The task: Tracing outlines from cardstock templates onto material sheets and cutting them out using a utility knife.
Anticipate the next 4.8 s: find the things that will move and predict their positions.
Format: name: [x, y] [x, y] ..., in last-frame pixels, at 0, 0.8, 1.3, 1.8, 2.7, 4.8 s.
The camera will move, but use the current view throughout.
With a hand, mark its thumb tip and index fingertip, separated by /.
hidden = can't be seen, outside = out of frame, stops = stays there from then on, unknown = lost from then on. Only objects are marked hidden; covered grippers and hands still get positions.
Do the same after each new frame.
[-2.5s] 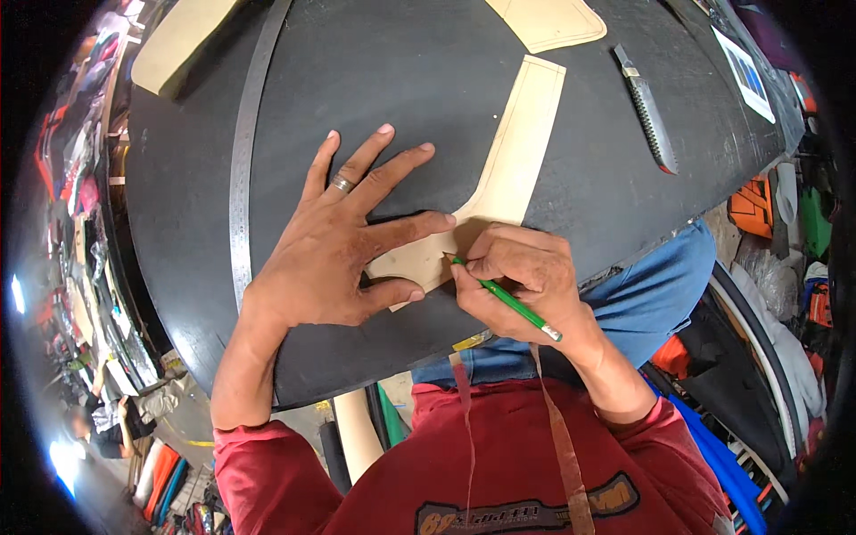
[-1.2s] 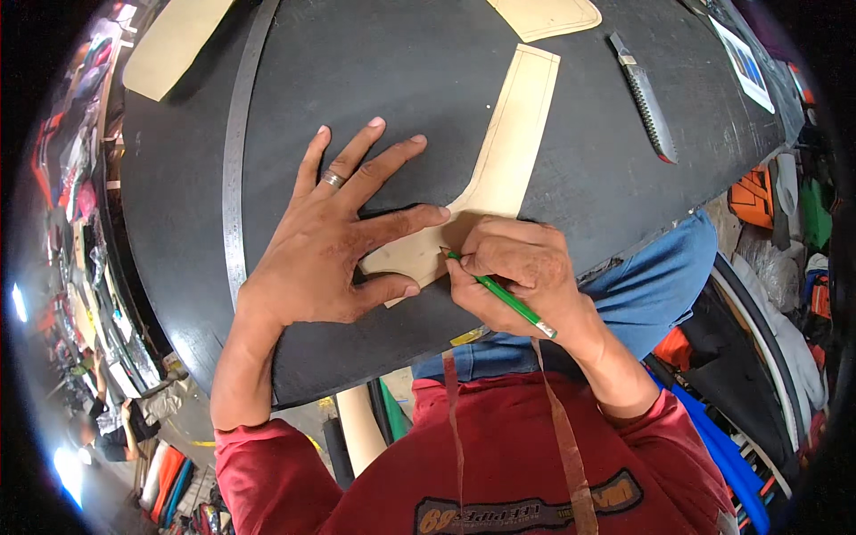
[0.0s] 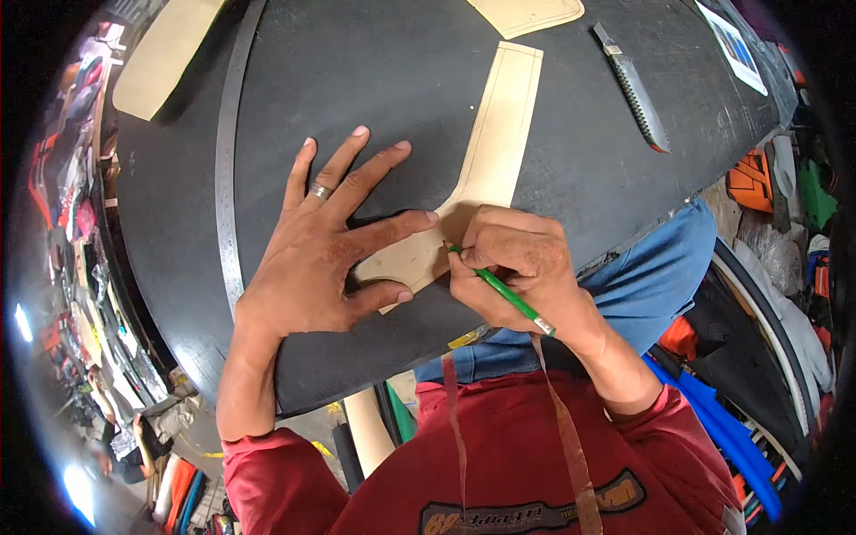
green pencil: [502, 289] [507, 293] [494, 291] [503, 290] [506, 285] [518, 243]
narrow bent cardstock template: [480, 198] [468, 209] stops
left hand: [397, 300]/[422, 225] [388, 291]/[419, 233] [398, 287]/[416, 237] [396, 288]/[416, 235] [395, 287]/[414, 230] [392, 257]/[421, 239]
right hand: [454, 261]/[490, 273] [459, 272]/[483, 274] [450, 267]/[472, 270] [454, 270]/[489, 275] [459, 260]/[493, 268] [473, 237]/[498, 232]

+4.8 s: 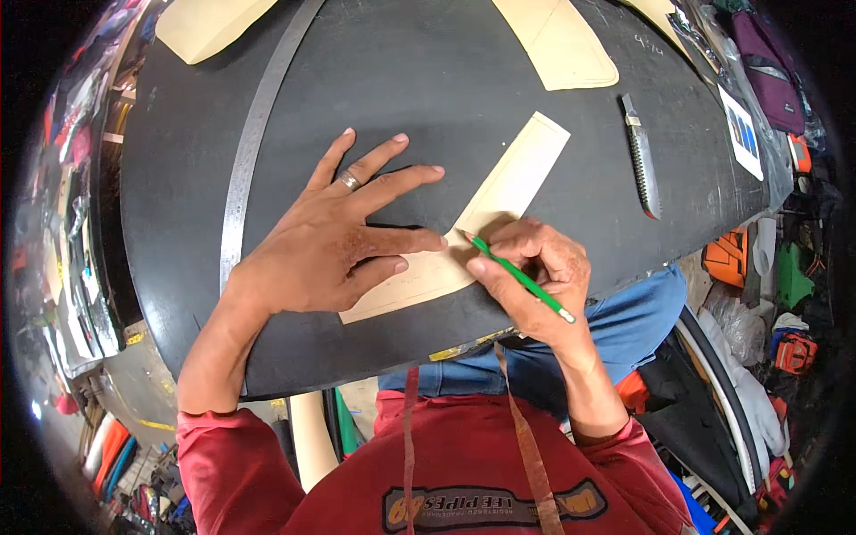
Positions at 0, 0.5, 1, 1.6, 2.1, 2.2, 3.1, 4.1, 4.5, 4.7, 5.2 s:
green pencil: [516, 274] [516, 298] [514, 296] [520, 298] [521, 294] [520, 289] [536, 296] [539, 284] [562, 252] [560, 217] [555, 218]
narrow bent cardstock template: [473, 235] [472, 235] [472, 235] [472, 235] [472, 235] [472, 235] [465, 250] [468, 262] [474, 227] stops
right hand: [476, 261]/[500, 261] [471, 273]/[503, 285] [470, 271]/[495, 284] [476, 270]/[502, 284] [477, 266]/[506, 281] [481, 259]/[510, 277] [494, 271]/[518, 283] [498, 256]/[519, 269] [514, 220]/[530, 222] [514, 183]/[528, 190] [516, 184]/[530, 188]

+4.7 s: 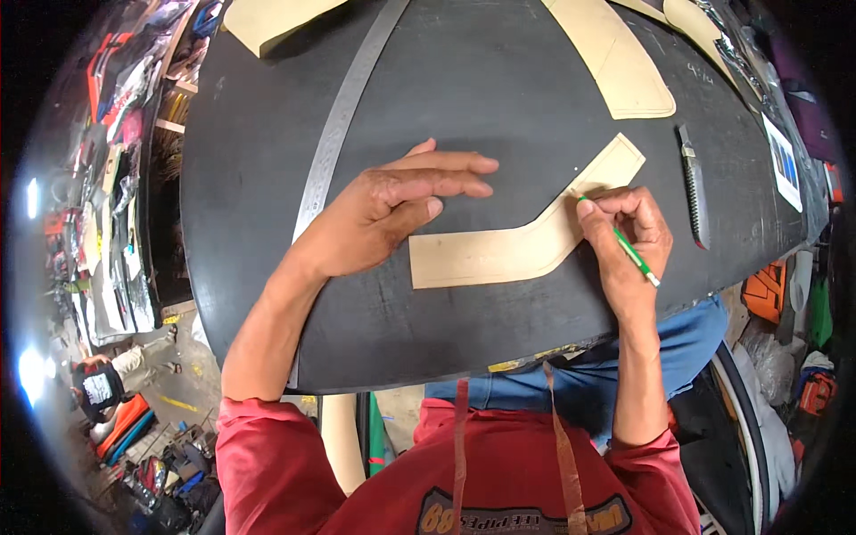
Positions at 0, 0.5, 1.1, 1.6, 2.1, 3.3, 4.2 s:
green pencil: [621, 241] [621, 239] [621, 237] [622, 236] [626, 237] [689, 210] [643, 103]
left hand: [444, 206]/[483, 200] [441, 204]/[473, 197] [444, 206]/[473, 194] [444, 208]/[474, 194] [446, 211]/[477, 197] [442, 240]/[474, 214] [438, 236]/[420, 203]
right hand: [584, 204]/[596, 212] [586, 205]/[598, 210] [585, 206]/[597, 211] [586, 205]/[597, 209] [591, 203]/[601, 210] [671, 188]/[672, 174] [771, 182]/[792, 192]

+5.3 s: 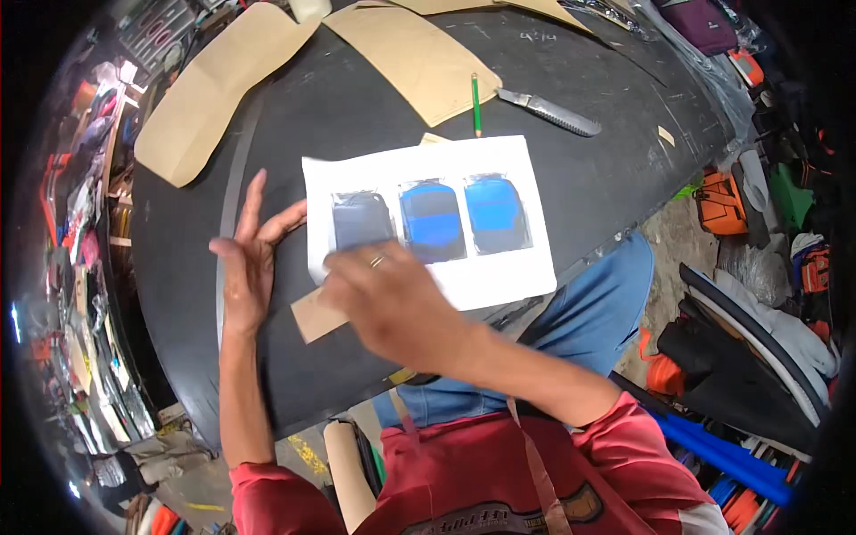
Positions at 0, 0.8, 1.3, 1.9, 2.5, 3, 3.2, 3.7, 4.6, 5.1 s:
printed sheet with backpack photos: [431, 223] [373, 231] [374, 223] stops
left hand: [208, 243]/[268, 174] [263, 226]/[244, 198] [255, 225]/[242, 199] [249, 226]/[238, 200] stops
right hand: [341, 309]/[336, 294] [500, 183]/[488, 178] [495, 187]/[484, 194] [493, 187]/[481, 190] [488, 193]/[479, 187] [489, 191]/[480, 188] stops

